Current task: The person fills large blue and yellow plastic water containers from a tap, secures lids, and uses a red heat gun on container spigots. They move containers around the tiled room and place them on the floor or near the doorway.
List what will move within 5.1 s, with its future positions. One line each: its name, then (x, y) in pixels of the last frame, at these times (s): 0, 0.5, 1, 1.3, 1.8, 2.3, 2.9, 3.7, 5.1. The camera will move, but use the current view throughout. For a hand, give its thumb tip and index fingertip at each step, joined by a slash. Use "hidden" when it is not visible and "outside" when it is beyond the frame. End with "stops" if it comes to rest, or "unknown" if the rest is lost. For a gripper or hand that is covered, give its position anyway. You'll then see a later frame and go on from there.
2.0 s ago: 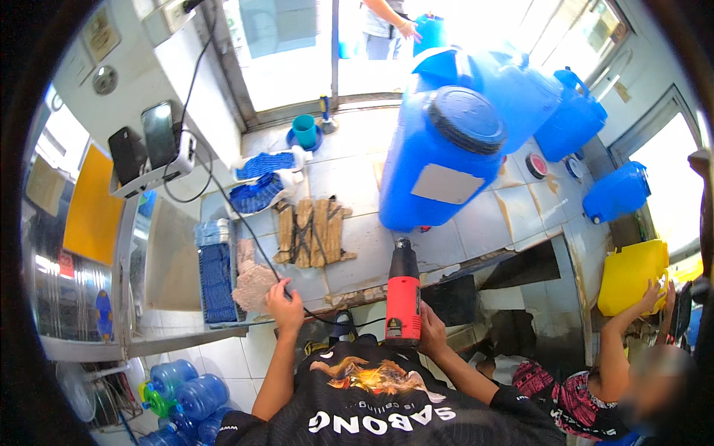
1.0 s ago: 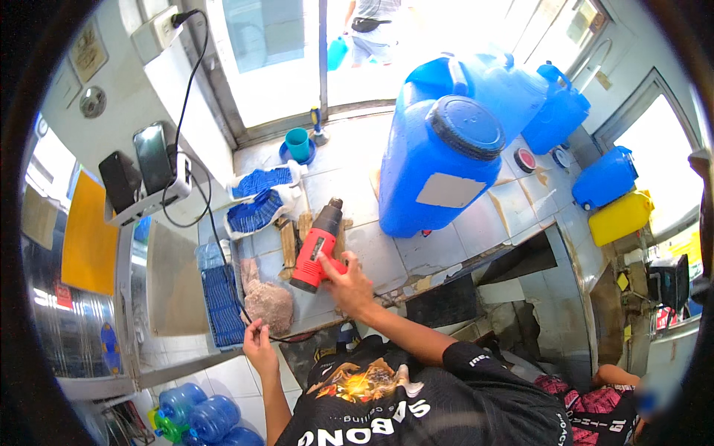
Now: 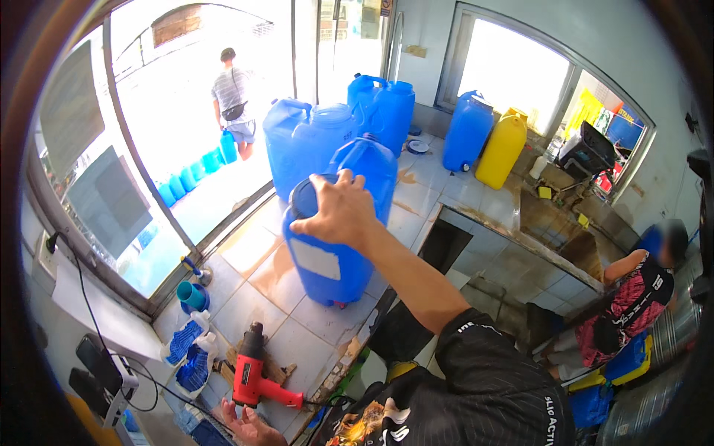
blue water container with white label: (338, 229) (433, 164) (465, 131) (475, 132) (511, 134) (501, 130) (492, 134) stops
yellow water container: (502, 148) (502, 148) (503, 147) (511, 153) (534, 163) (523, 154) (520, 163) (520, 163) (522, 155)
left hand: (248, 408)/(231, 401) (339, 320)/(319, 313) (457, 153)/(432, 124) (455, 140)/(441, 119) (513, 149)/(502, 130) (508, 132)/(493, 114) (387, 293)/(382, 296) (378, 335)/(372, 342) (322, 254)/(291, 255)
right hand: (299, 227)/(323, 178) (441, 116)/(454, 103) (505, 127)/(514, 119) (521, 132)/(530, 127) (545, 153)/(554, 145) (532, 139)/(539, 133) (355, 149)/(357, 149) (367, 145)/(366, 139) (534, 134)/(540, 133)

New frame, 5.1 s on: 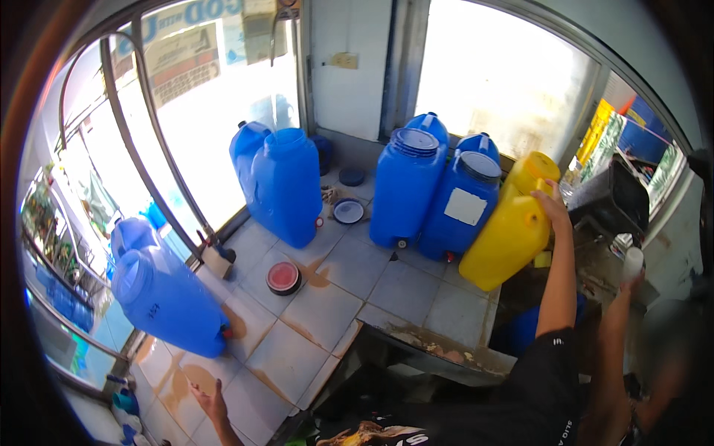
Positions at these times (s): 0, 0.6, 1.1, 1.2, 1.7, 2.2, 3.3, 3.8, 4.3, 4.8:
yellow water container: (510, 226) (372, 343) (220, 410) (198, 419) (155, 422) (162, 413) (131, 439) stops
blue plastic shrink seal: hidden hidden hidden hidden hidden (128, 428) (142, 431) outside outside outside
left hand: (214, 380)/(186, 376) (297, 393)/(295, 387) (221, 429)/(207, 423) outside/(186, 445) (133, 438)/(130, 436) (127, 425)/(131, 426) outside outside outside unknown
right hand: (535, 189)/(544, 182) (469, 319)/(462, 263) (237, 401)/(210, 355) (195, 414)/(170, 374) (125, 420)/(129, 388) (159, 435)/(190, 432) (157, 426)/(163, 419) outside/(136, 434) outside/(150, 435) outside/(136, 434)

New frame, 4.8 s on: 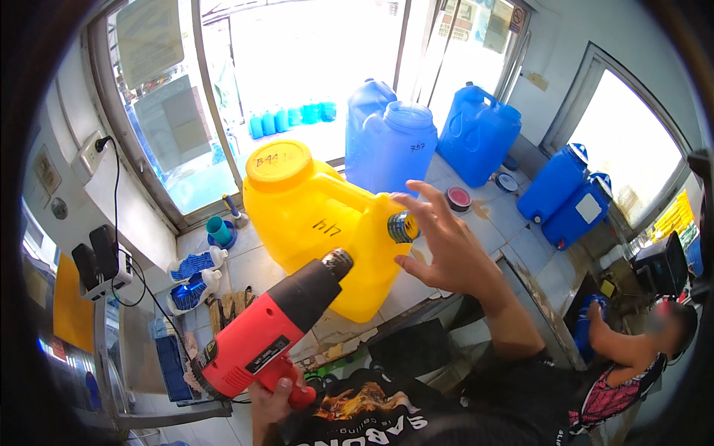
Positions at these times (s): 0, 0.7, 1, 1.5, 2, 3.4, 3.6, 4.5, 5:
red heat gun: (268, 330) (285, 312) (285, 307) (209, 313) (220, 316) (217, 320) (225, 323) (395, 390) (432, 386)
yellow water container: (324, 229) (324, 229) (324, 229) (324, 229) (320, 234) (385, 241) stops
blue plastic shrink seal: hidden hidden hidden hidden hidden hidden (200, 287) (322, 330) (337, 320)
left hand: (289, 375)/(279, 351) (308, 362)/(296, 332) (307, 359)/(298, 329) (223, 335)/(219, 331) (234, 314)/(217, 317) (206, 291)/(203, 288) (207, 290)/(204, 290) (317, 329)/(312, 336) (334, 319)/(334, 319)
right hand: (399, 252)/(403, 205) (412, 229)/(446, 192) (404, 235)/(440, 190) (389, 236)/(410, 209) (384, 231)/(404, 218) (236, 361)/(241, 332) (239, 363)/(237, 330) (386, 425)/(389, 406) (415, 417)/(415, 417)

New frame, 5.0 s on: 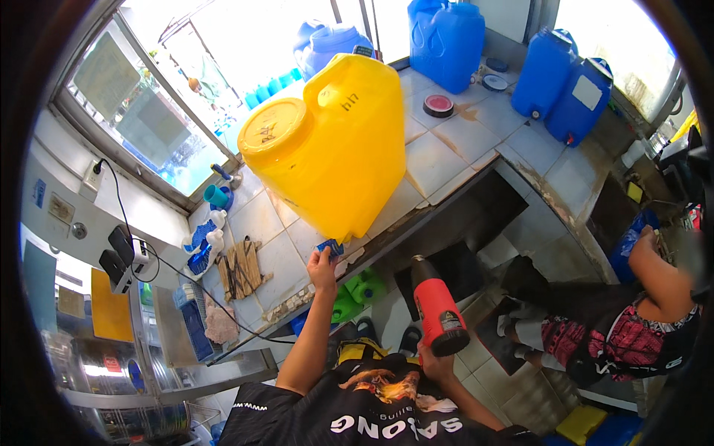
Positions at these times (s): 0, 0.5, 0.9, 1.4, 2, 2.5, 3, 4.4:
red heat gun: (436, 308) (428, 307) (436, 308) (436, 309) (431, 313) (433, 316) (439, 318) (247, 276)
blue plastic shrink seal: (329, 249) (321, 250) (328, 249) (338, 243) (342, 244) (340, 242) (347, 241) (351, 242)
left hand: (325, 247)/(326, 248) (313, 245)/(324, 252) (316, 246)/(323, 243) (337, 238)/(327, 239) (346, 244)/(337, 238) (346, 246)/(338, 237) (341, 241)/(342, 242) (196, 322)/(199, 312)
right hand: (419, 345)/(419, 345) (408, 345)/(411, 343) (412, 346)/(412, 344) (414, 344)/(414, 342) (408, 347)/(412, 343) (407, 349)/(412, 344) (409, 350)/(409, 349) (267, 299)/(253, 277)

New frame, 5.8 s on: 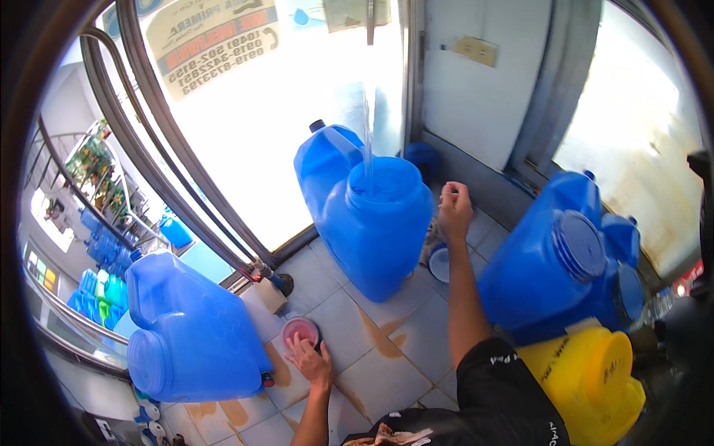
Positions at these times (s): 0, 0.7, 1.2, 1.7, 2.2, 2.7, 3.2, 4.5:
translucent white inner lid: (441, 264) (421, 303) (403, 335) (337, 358) (310, 296) (374, 184) (397, 182) hidden
dark blue screw lid: (441, 265) hidden hidden hidden hidden hidden (446, 256) (396, 172)
left hand: (332, 343)/(317, 339) (434, 295)/(435, 281) (406, 350)/(393, 343) (350, 370)/(334, 383) (326, 310)/(302, 281) (394, 213)/(386, 164) (387, 150)/(394, 143) (423, 199)/(381, 157)
right hand: (445, 190)/(446, 188) (391, 189)/(396, 195) (394, 190)/(400, 195) (400, 194)/(407, 193) (401, 199)/(410, 189) (401, 204)/(413, 186) (425, 262)/(454, 234) (367, 118)/(368, 121)

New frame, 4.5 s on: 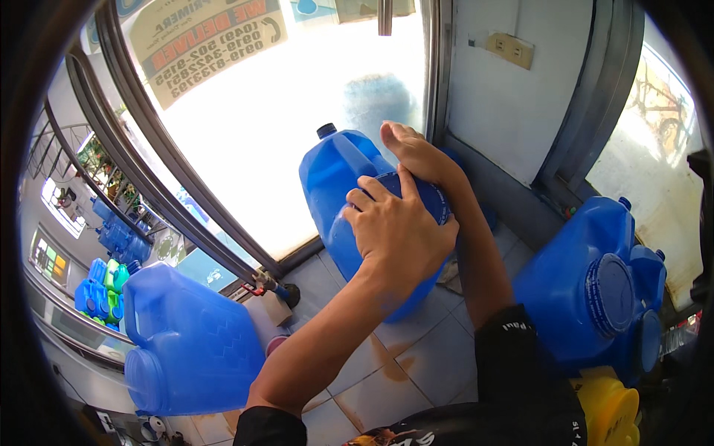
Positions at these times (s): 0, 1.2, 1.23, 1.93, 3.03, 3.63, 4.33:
blue water container with small black cap: (368, 217) outside outside (170, 439) (133, 302) (129, 329) (95, 361)
dark blue screw lid: (415, 201) (206, 444) outside outside (125, 239) hidden hidden
left hand: (445, 226)/(399, 172) outside outside outside outside outside outside
right hand: (382, 126)/(385, 126) (280, 423)/(295, 399) (263, 445)/(278, 416) (122, 426)/(133, 435) (162, 292)/(165, 280) (120, 299)/(128, 294) outside

